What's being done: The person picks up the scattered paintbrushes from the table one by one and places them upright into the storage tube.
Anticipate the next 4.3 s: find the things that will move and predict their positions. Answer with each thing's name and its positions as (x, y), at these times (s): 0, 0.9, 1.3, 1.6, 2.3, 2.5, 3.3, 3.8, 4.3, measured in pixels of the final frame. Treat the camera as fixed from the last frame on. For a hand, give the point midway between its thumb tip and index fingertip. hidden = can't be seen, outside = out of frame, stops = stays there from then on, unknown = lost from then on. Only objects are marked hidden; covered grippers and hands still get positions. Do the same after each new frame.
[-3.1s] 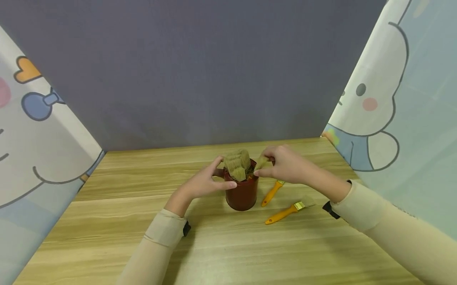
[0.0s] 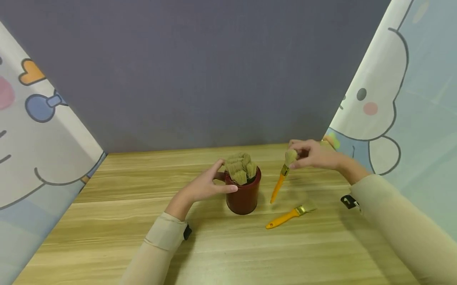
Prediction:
orange-handled paintbrush: (282, 177) (261, 153) (253, 167) (252, 170) hidden hidden hidden hidden hidden
orange-handled paintbrush: (291, 215) (291, 215) (291, 215) (291, 215) (291, 215) (291, 215) (291, 214) (293, 203) (290, 160)
right hand: (295, 166) (281, 140) (263, 164) (255, 174) (277, 179) (289, 196) (305, 215) (307, 204) (306, 157)

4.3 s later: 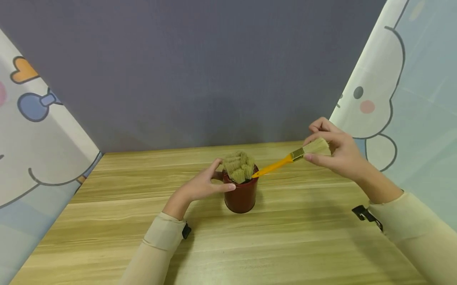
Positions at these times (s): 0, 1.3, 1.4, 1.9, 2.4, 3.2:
orange-handled paintbrush: (290, 158) (253, 174) (250, 171) stops
right hand: (306, 155) (260, 177) (260, 178) (250, 169) (252, 174) (256, 176)

